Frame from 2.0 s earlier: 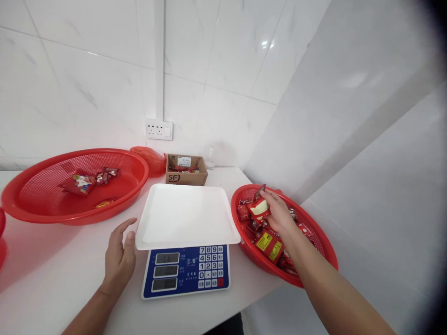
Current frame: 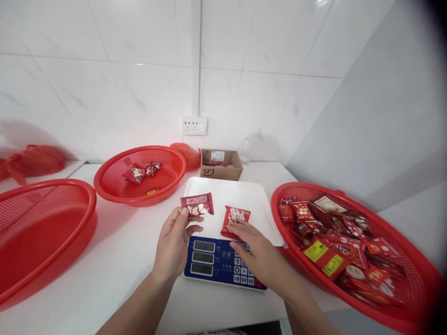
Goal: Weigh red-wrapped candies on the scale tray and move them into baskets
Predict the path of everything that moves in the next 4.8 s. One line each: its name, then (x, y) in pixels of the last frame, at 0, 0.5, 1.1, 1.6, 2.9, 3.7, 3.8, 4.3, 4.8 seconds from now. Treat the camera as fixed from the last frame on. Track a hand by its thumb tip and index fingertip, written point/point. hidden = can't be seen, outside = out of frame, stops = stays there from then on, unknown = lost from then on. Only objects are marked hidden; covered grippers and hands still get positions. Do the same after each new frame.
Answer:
large red cartoon candy packet: (235, 221) (237, 219) (236, 222) (238, 222) (230, 238) (233, 258) (233, 258) (236, 253) (238, 253)
small dark maroon candy packet: (198, 205) (225, 235) (203, 223) (202, 214) stops
left hand: (189, 206)/(195, 210) (218, 232)/(222, 244) (203, 219)/(202, 227) (211, 220)/(210, 217) (228, 255)/(238, 249) (226, 268)/(237, 277) (226, 268)/(237, 277) (220, 256)/(218, 265) (223, 267)/(239, 270)
right hand: (234, 238)/(226, 226) (227, 240)/(223, 242) (238, 244)/(233, 227) (249, 232)/(242, 232) (237, 256)/(224, 253) (246, 291)/(223, 290) (239, 286)/(222, 292) (242, 283)/(221, 259) (246, 264)/(224, 265)

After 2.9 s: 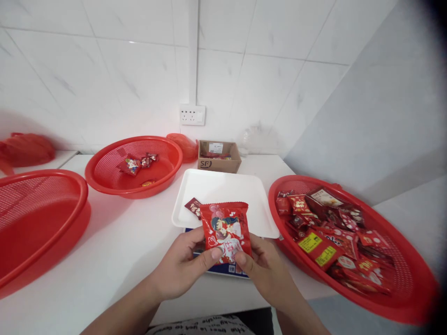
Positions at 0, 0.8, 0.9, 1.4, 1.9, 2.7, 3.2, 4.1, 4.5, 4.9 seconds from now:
large red cartoon candy packet: (226, 232) (229, 253) (229, 252) (232, 247) (234, 248) (234, 255) (226, 256) (223, 250) (218, 250) (234, 225)
left hand: (223, 249)/(234, 242) (221, 263)/(232, 271) (221, 262)/(232, 271) (215, 251)/(213, 259) (218, 262)/(234, 264) (224, 263)/(238, 266) (222, 257)/(219, 263) (225, 254)/(220, 251) (222, 248)/(216, 253) (219, 234)/(209, 208)
right hand: (233, 250)/(219, 246) (241, 287)/(217, 283) (234, 281)/(217, 286) (237, 279)/(216, 253) (242, 259)/(219, 259) (227, 275)/(211, 252) (232, 276)/(220, 259) (229, 247)/(227, 254) (220, 254)/(218, 246) (238, 224)/(240, 208)

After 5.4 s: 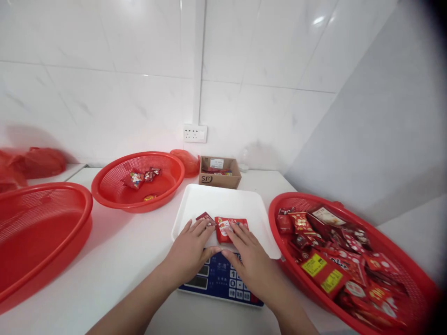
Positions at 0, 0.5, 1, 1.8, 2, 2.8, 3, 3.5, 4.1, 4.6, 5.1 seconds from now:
small red candy with white picture: hidden hidden hidden (308, 210) (289, 216) (228, 253) (220, 258) (225, 267) (222, 269) (227, 279) (230, 247)
small red candy with yellow lettering: hidden hidden hidden (294, 212) (275, 218) (209, 253) (208, 259) (203, 262) (194, 269) (199, 273) (204, 274)
small red candy with gold edges: hidden hidden hidden hidden (279, 240) (212, 267) (214, 276) (210, 281) (205, 288) (210, 296) (199, 285)
left hand: (217, 246)/(216, 226) (202, 260)/(208, 252) (204, 272)/(212, 267) (202, 265)/(210, 265) (213, 270)/(220, 263) (211, 250)/(218, 250) (218, 261)/(218, 257) (213, 261)/(213, 260) (214, 266)/(210, 272) (219, 274)/(213, 284) (207, 249)/(208, 261)
right hand: (222, 248)/(224, 227) (295, 241)/(286, 226) (277, 244)/(276, 244) (295, 213)/(296, 208) (275, 218)/(277, 210) (230, 251)/(222, 247) (227, 254)/(218, 252) (222, 267)/(215, 259) (224, 284)/(226, 247) (217, 282)/(217, 268) (228, 250)/(229, 238)

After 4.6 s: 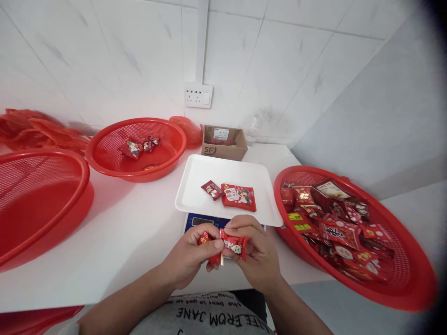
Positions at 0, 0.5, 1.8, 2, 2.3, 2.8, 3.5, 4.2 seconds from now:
small red candy with white picture: (234, 245) (235, 215) (218, 204) stops
small red candy with yellow lettering: (205, 239) (209, 240) (230, 240) (236, 246) (237, 248) (236, 242) (238, 213) (239, 213)
small red candy with gold edges: (216, 259) (205, 248) (213, 250) (215, 257) (215, 262) (215, 260) (217, 228) (224, 235)
left hand: (226, 241)/(218, 248) (213, 217)/(212, 228) (218, 228)/(216, 237) (223, 235)/(222, 240) (223, 239)/(225, 241) (223, 235)/(213, 247) (221, 231)/(214, 221) (221, 232)/(220, 227)
right hand: (224, 247)/(223, 235) (233, 218)/(234, 207) (218, 259)/(213, 225) (220, 259)/(216, 233) (223, 262)/(216, 235) (236, 249)/(217, 233) (248, 217)/(235, 207) (229, 230)/(228, 236)

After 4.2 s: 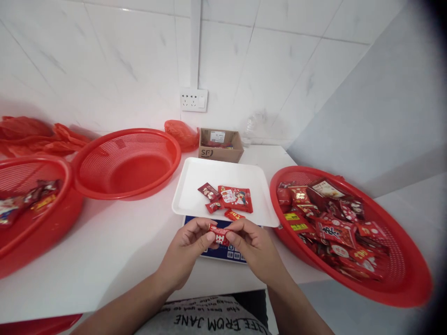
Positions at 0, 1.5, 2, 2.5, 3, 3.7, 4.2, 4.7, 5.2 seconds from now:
small red candy with gold edges: (220, 236) (225, 252) (222, 246) (243, 217) (233, 195) stops
left hand: (217, 234)/(216, 229) (220, 246)/(214, 232) (218, 242)/(212, 231) (213, 231)/(212, 227) (211, 231)/(210, 231) (196, 229)/(196, 234) (160, 200)/(159, 189) (211, 213)/(210, 206) (207, 211)/(210, 210)
right hand: (225, 232)/(224, 238) (213, 265)/(212, 242) (216, 259)/(216, 239) (234, 217)/(235, 209) (237, 194)/(233, 186) (261, 203)/(255, 198) (282, 216)/(279, 209) (275, 214)/(272, 207) (275, 216)/(272, 208)

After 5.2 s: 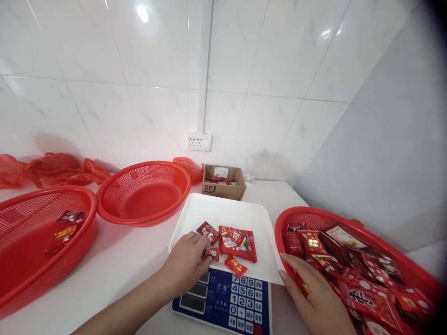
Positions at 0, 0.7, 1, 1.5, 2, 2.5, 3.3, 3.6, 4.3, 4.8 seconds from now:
large red cartoon candy packet: (237, 243) (237, 243) (237, 243) (237, 243) (237, 243) (237, 243) (235, 237) (203, 197) (160, 209) (160, 209)
small dark maroon candy packet: (208, 232) (208, 232) (208, 232) (208, 224) (146, 214) stops
small red candy with white picture: (212, 253) (171, 214) hidden hidden hidden hidden hidden hidden hidden hidden
small red candy with gold edges: (233, 236) (233, 236) (233, 236) (233, 236) (233, 236) (226, 227) (162, 198) stops
left hand: (206, 256)/(209, 255) (172, 215)/(171, 217) (184, 219)/(192, 210) (199, 228)/(211, 225) (209, 223)/(213, 210) (220, 226)/(228, 223) (230, 247)/(237, 231) (197, 205)/(201, 192) (230, 285)/(251, 286) (168, 216)/(174, 207)

